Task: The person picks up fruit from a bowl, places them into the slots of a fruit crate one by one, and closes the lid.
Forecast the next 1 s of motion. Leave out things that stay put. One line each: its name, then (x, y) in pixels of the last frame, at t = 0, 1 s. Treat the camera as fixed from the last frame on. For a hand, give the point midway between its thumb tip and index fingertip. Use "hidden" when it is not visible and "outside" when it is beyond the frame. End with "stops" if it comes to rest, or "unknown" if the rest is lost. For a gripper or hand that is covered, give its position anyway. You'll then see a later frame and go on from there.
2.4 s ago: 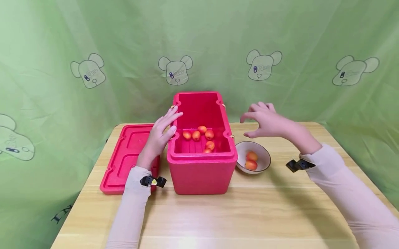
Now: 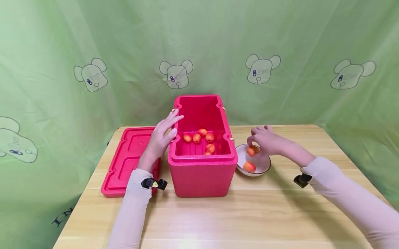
small orange-red fruit: (252, 150) (212, 100)
right hand: (263, 151) (224, 101)

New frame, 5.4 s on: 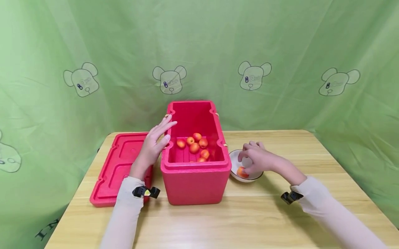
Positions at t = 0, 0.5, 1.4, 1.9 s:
small orange-red fruit: (243, 172) (242, 169) (244, 138) (220, 120)
right hand: (251, 166) (251, 169) (253, 139) (231, 122)

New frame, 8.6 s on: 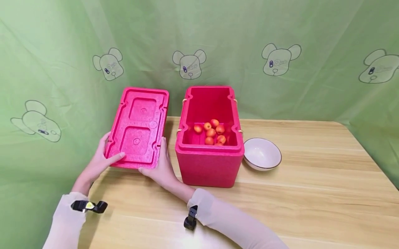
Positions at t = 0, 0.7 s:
red foam crate lid: (138, 127) (131, 95)
left hand: (129, 141) (117, 118)
right hand: (162, 150) (159, 134)

